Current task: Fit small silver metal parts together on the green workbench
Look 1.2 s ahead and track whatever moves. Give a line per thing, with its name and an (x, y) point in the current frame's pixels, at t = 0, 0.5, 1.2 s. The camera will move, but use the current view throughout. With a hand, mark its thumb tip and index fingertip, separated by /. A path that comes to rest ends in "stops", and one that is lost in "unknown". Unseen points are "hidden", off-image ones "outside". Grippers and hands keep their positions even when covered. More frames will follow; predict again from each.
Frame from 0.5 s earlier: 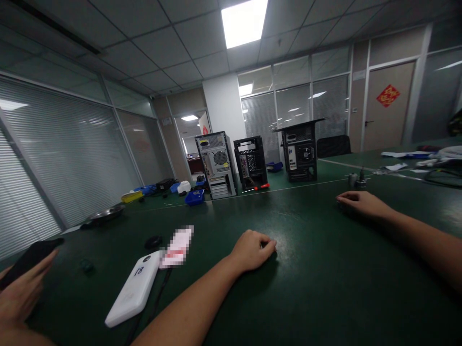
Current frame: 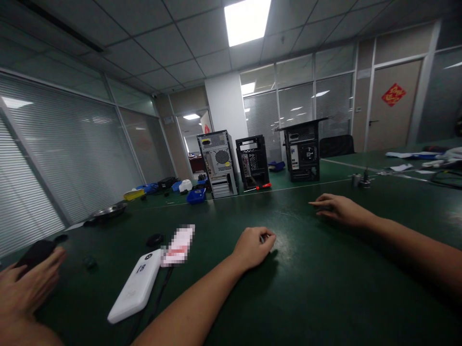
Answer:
right hand: (320, 214)/(310, 206) (286, 245)/(272, 236) (284, 248)/(278, 241)

